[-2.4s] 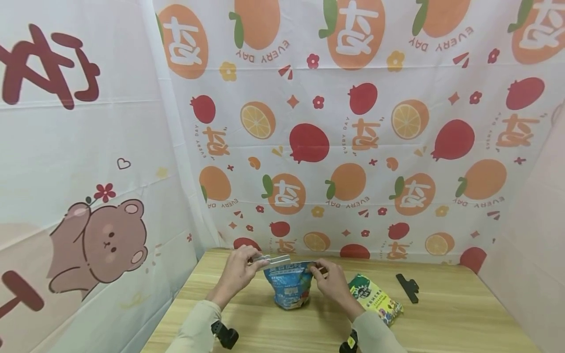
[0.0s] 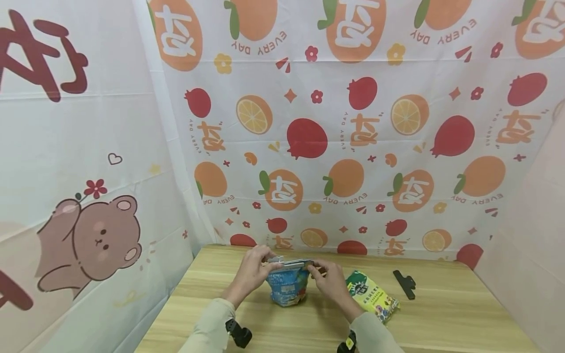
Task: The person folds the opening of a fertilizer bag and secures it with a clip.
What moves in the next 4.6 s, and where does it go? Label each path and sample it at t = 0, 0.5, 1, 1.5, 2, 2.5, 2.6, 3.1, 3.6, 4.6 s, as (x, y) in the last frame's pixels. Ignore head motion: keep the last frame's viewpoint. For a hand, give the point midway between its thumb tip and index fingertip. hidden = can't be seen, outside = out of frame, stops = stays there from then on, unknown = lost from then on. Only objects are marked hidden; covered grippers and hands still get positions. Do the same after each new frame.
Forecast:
left hand: (264, 266) (269, 264) (269, 265) (274, 264) (275, 264) (275, 264) (276, 264) (273, 266) (266, 267) (261, 271)

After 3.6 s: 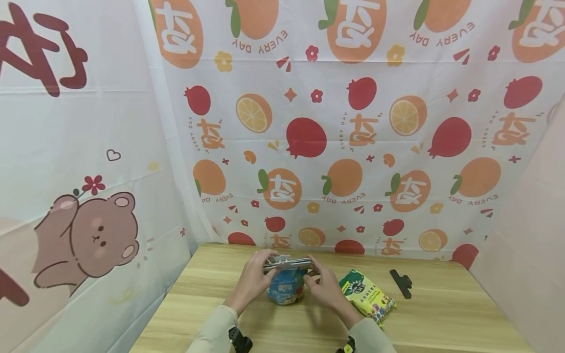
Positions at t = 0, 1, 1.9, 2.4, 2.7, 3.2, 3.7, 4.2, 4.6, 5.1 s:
white bag clip: (287, 263) (284, 263) (283, 262) (283, 262) (283, 261) (282, 258) (281, 257) (278, 254) stops
blue fertilizer bag: (286, 285) (285, 285) (285, 284) (285, 284) (284, 283) (284, 282) (283, 281) (281, 280) (280, 278) (277, 278)
left hand: (264, 265) (259, 269) (257, 271) (256, 271) (255, 272) (255, 269) (253, 268) (251, 269) stops
right hand: (290, 265) (286, 265) (283, 287) (284, 287) (284, 286) (283, 287) (281, 287) (278, 286) (277, 287) (273, 288)

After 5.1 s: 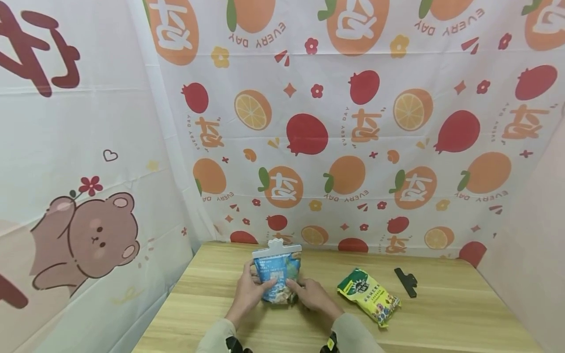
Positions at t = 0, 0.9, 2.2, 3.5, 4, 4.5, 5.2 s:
white bag clip: (276, 250) (271, 249) (265, 253) (265, 256) stops
blue fertilizer bag: (278, 277) (273, 277) (267, 279) stops
left hand: (250, 270) (244, 270) (239, 270) stops
right hand: (275, 288) (268, 288) (265, 292) (264, 289) stops

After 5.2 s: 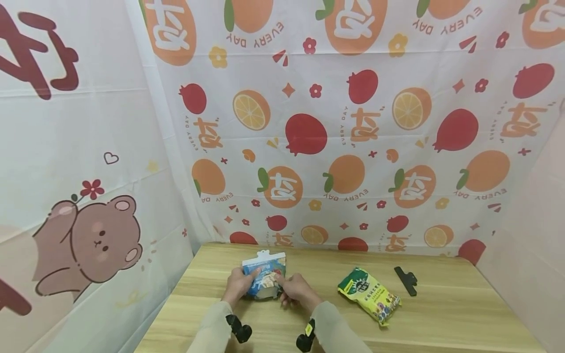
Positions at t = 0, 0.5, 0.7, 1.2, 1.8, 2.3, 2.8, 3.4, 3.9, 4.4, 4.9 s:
left hand: (239, 273) (234, 267) (238, 265) (258, 260) (280, 267) (302, 279) (320, 291) (333, 295) (336, 296) (338, 298) (340, 300)
right hand: (261, 287) (261, 288) (263, 288) (279, 277) (304, 267) (325, 268) (343, 270) (355, 272) (356, 276) stops

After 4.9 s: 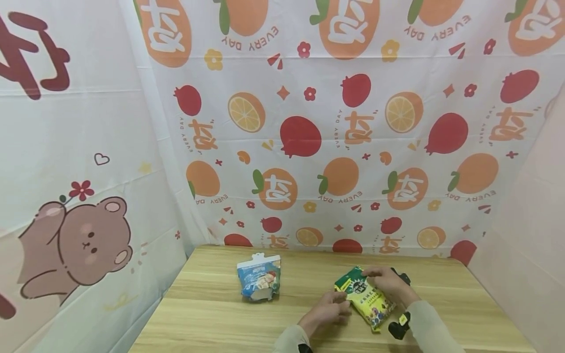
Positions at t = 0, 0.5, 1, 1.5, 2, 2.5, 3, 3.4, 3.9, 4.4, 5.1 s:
left hand: (334, 301) (332, 296) (330, 291) (328, 289) (329, 287) (330, 289) (334, 287) (337, 287) stops

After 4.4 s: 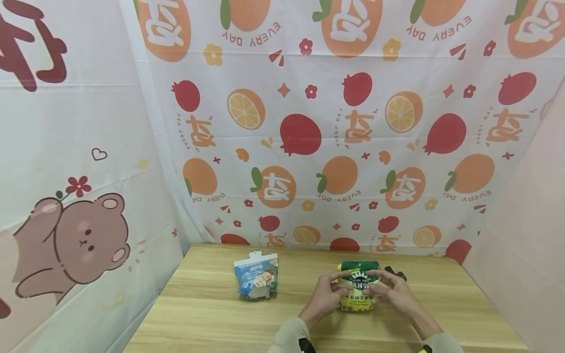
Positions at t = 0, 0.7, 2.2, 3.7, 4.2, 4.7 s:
right hand: (354, 280) (355, 282) (356, 283) (355, 286) (356, 290) (356, 292)

